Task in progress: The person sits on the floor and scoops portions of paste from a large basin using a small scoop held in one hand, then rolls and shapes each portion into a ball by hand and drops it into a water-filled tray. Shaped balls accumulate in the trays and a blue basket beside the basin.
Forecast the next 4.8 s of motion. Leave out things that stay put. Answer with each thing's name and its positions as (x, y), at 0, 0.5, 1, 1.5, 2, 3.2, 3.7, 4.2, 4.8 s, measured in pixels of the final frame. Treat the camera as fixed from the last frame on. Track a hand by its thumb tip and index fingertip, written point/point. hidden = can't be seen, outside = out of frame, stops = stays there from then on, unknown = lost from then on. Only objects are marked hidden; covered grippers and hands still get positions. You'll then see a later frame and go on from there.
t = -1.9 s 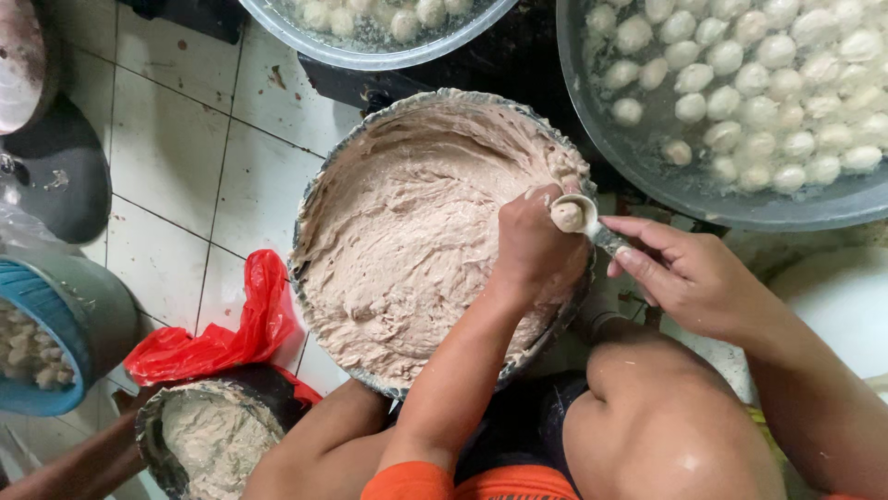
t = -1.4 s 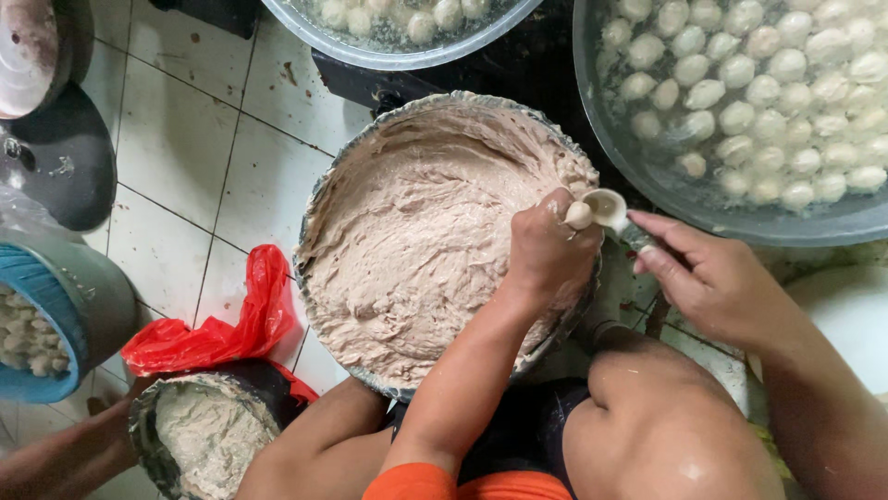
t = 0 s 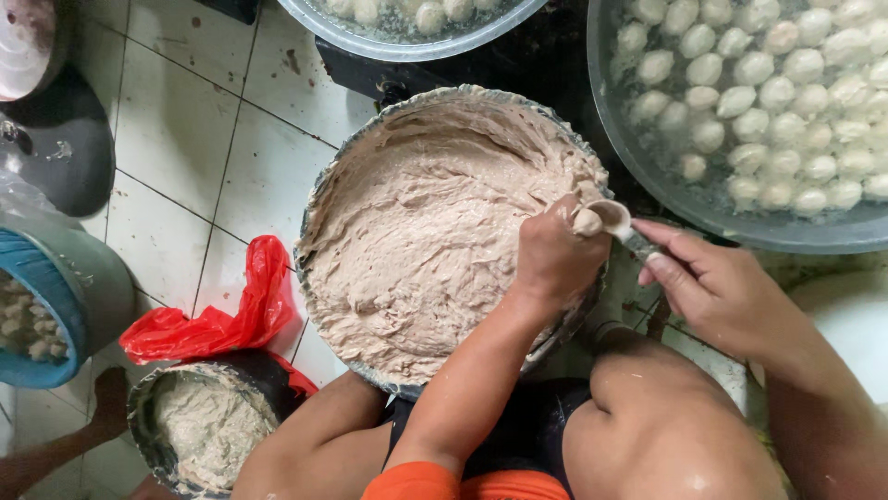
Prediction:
small metal scoop: (619, 226) (688, 147) (624, 219) (655, 196) (666, 179) (612, 225) (721, 133) (603, 229) (606, 232)
left hand: (607, 216)/(592, 214) (566, 208)/(523, 188) (599, 209)/(582, 211) (604, 207)/(588, 206) (600, 213)/(579, 201) (597, 223)/(555, 195) (573, 178)/(544, 181) (600, 219)/(589, 214) (605, 218)/(594, 209)
right hand: (657, 262)/(642, 223) (705, 186)/(710, 150) (661, 259)/(650, 231) (679, 241)/(677, 205) (690, 232)/(685, 185) (647, 254)/(630, 214) (714, 185)/(735, 143) (641, 261)/(620, 226) (640, 265)/(625, 224)

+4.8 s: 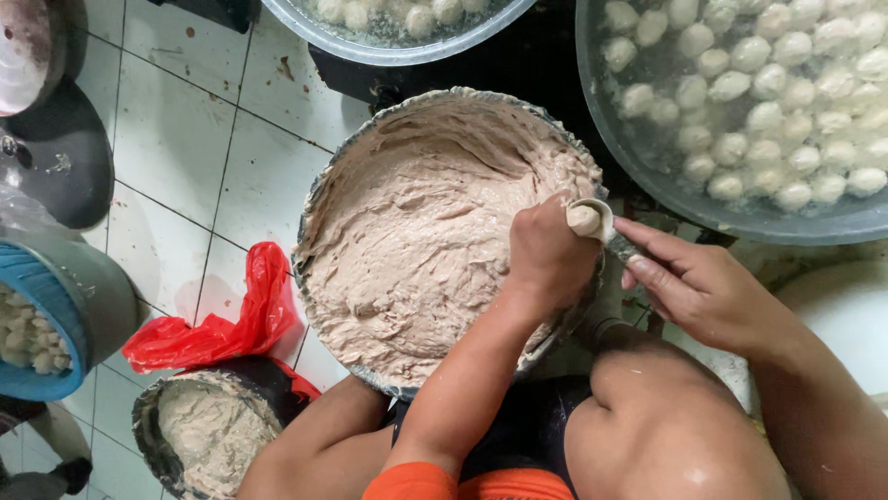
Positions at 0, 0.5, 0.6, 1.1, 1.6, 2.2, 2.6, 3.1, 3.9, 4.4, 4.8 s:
small metal scoop: (601, 229) (640, 195) (613, 218) (664, 178) (661, 175) (600, 234) (610, 224) (691, 125) (643, 195) (617, 213) (603, 226)
left hand: (599, 215)/(588, 207) (592, 206)/(581, 207) (593, 209)/(587, 211) (595, 205)/(582, 210) (592, 203)/(573, 198) (597, 217)/(589, 215) (596, 214)/(587, 209) (348, 238)/(311, 247) (581, 199)/(564, 210) (593, 209)/(586, 213) (602, 212)/(591, 203)
right hand: (635, 262)/(619, 221) (672, 231)/(660, 187) (649, 251)/(633, 215) (679, 226)/(674, 174) (682, 222)/(677, 176) (640, 264)/(617, 231) (647, 259)/(633, 212) (691, 165)/(708, 116) (678, 228)/(668, 202) (657, 250)/(641, 212) (640, 261)/(626, 225)

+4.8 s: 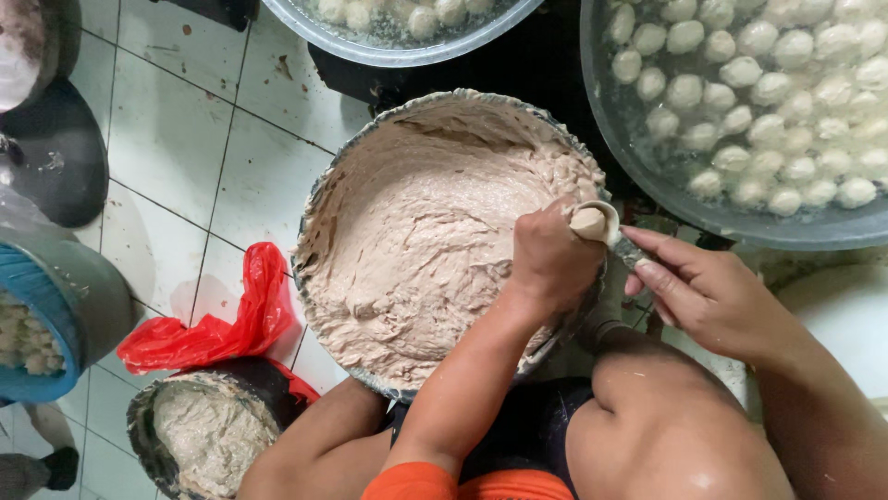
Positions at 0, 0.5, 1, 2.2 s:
small metal scoop: (606, 231) (669, 179) (636, 195) (598, 241)
left hand: (605, 217)/(595, 207) (591, 205)/(585, 205) (598, 207)/(588, 212) (602, 223)/(594, 216)
right hand: (643, 266)/(628, 230) (688, 228)/(680, 180) (671, 241)/(658, 197) (638, 272)/(613, 239)

